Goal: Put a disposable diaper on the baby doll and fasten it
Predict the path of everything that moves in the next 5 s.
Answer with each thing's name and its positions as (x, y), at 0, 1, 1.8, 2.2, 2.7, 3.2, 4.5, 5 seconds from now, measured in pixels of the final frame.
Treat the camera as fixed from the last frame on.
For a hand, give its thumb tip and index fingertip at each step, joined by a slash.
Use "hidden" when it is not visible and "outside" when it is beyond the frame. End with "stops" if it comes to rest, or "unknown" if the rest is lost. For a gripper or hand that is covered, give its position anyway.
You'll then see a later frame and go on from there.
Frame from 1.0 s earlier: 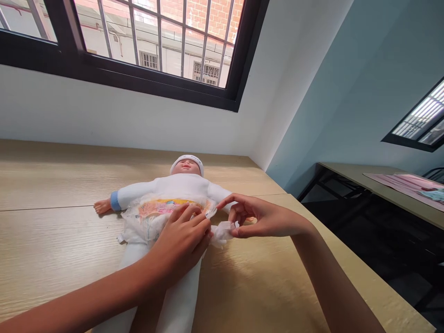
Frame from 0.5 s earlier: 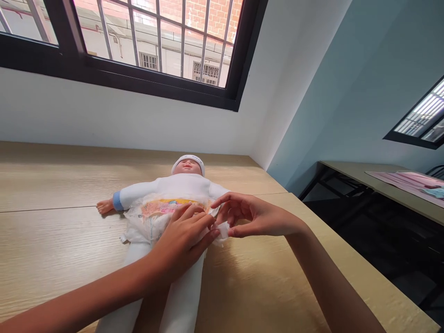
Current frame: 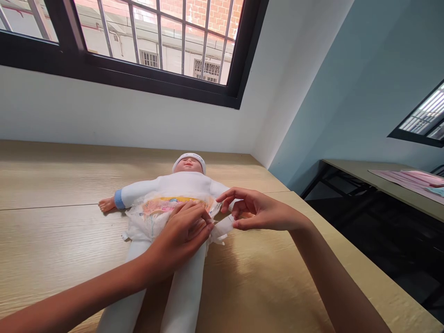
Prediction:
left hand: (211, 223)/(208, 232) (216, 244)/(217, 234) (219, 253)/(214, 256) (215, 251)/(216, 250) (218, 258)/(218, 257) (219, 252)/(213, 255) (222, 257)/(218, 222) (145, 197)/(147, 197)
right hand: (234, 229)/(218, 206) (242, 227)/(222, 206) (225, 207)/(218, 191) (224, 196)/(223, 187) (222, 194)/(224, 188) (211, 195)/(216, 186) (211, 136)/(216, 132) (208, 142)/(208, 145)

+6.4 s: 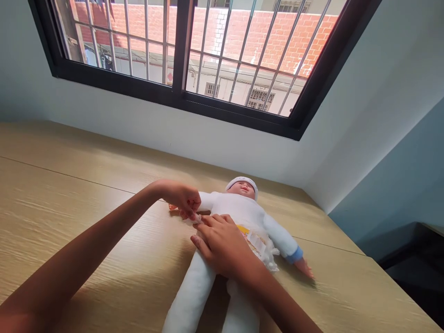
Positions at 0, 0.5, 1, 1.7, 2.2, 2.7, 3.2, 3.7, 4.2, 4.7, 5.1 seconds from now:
white printed disposable diaper: (244, 244) (246, 244) (247, 244) (246, 247) (247, 246) (249, 247) (251, 247) (235, 251) stops
left hand: (194, 220)/(189, 217) (191, 220)/(185, 216) (189, 222)/(184, 218) (196, 220)/(187, 218) (194, 215)/(184, 215) (188, 213)/(184, 212) (195, 201)/(187, 204) (220, 221)/(214, 227) (239, 228)/(235, 236) (236, 236)/(233, 231) (233, 232)/(231, 224)
right hand: (193, 237)/(194, 237) (199, 233)/(197, 233) (201, 231)/(201, 235) (197, 232)/(198, 222) (198, 233)/(199, 224) (199, 228)/(210, 217) (198, 228)/(209, 220) (231, 236)/(224, 214) (229, 237)/(224, 226) (269, 243)/(258, 225) (255, 240)/(253, 236)

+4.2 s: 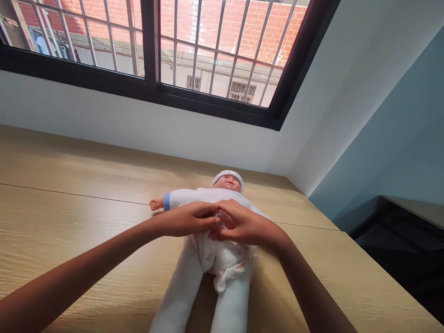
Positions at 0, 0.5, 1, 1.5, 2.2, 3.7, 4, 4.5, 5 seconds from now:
left hand: (223, 223)/(219, 231) (220, 231)/(217, 227) (217, 228)/(215, 220) (216, 231)/(207, 230) (219, 229)/(200, 229) (223, 221)/(213, 225) (224, 220)/(214, 224) (211, 225)/(211, 218) (219, 225)/(222, 222)
right hand: (214, 233)/(208, 222) (252, 234)/(242, 218) (240, 233)/(238, 229) (232, 236)/(237, 234) (232, 236)/(243, 235) (229, 232)/(221, 220) (229, 231)/(220, 220) (245, 234)/(239, 224) (245, 234)/(247, 234)

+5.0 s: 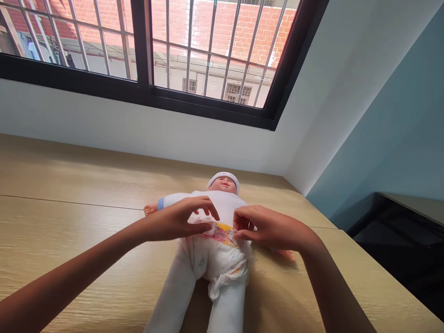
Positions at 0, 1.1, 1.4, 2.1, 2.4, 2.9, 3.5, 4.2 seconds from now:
white printed disposable diaper: (217, 250) (225, 257) (224, 257) (225, 257) (225, 255) stops
left hand: (213, 230)/(216, 226) (219, 265)/(236, 245) (214, 261)/(238, 245) (214, 246)/(212, 255) (222, 241)/(225, 239) (154, 217)/(154, 217) (161, 211)/(163, 209) (171, 211)/(177, 202)
right hand: (240, 237)/(242, 237) (244, 238)/(247, 236) (234, 232)/(234, 234) (233, 226)/(231, 227) (250, 219)/(247, 215) (269, 238)/(264, 223) (267, 241)/(269, 232) (260, 240)/(268, 230)

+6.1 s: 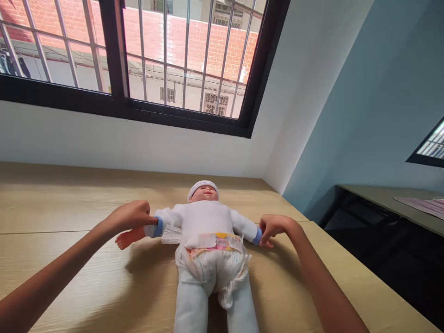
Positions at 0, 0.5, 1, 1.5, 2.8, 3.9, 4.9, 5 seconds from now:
left hand: (153, 223)/(139, 215) (157, 221)/(153, 223) (161, 217)/(157, 218) (161, 217)/(155, 219) (172, 229)/(169, 216) (170, 224)/(163, 219) (171, 223)/(178, 216) (173, 226)/(174, 220)
right hand: (263, 245)/(264, 243) (254, 242)/(249, 235) (242, 237)/(245, 229) (249, 235)/(247, 227) (245, 236)/(242, 227) (245, 233)/(247, 226) (245, 233)/(241, 223) (242, 233)/(243, 225)

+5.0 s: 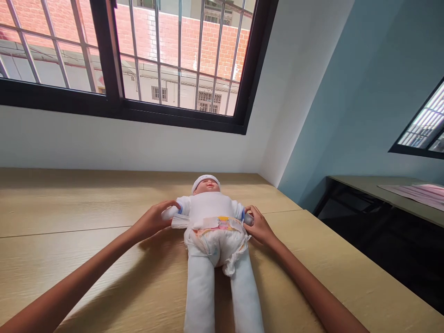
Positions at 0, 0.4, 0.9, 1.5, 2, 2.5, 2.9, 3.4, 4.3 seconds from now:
left hand: (179, 219)/(180, 214) (182, 222)/(176, 214) (182, 224)/(174, 213) (183, 219)/(182, 216) (182, 218)/(181, 220) stops
right hand: (243, 223)/(244, 216) (234, 222)/(242, 217) (235, 221)/(242, 216) (234, 219)/(243, 213) (236, 219)/(242, 211) (237, 221)/(239, 207) (235, 221)/(239, 210) (238, 222)/(240, 214) (237, 221)/(240, 215)

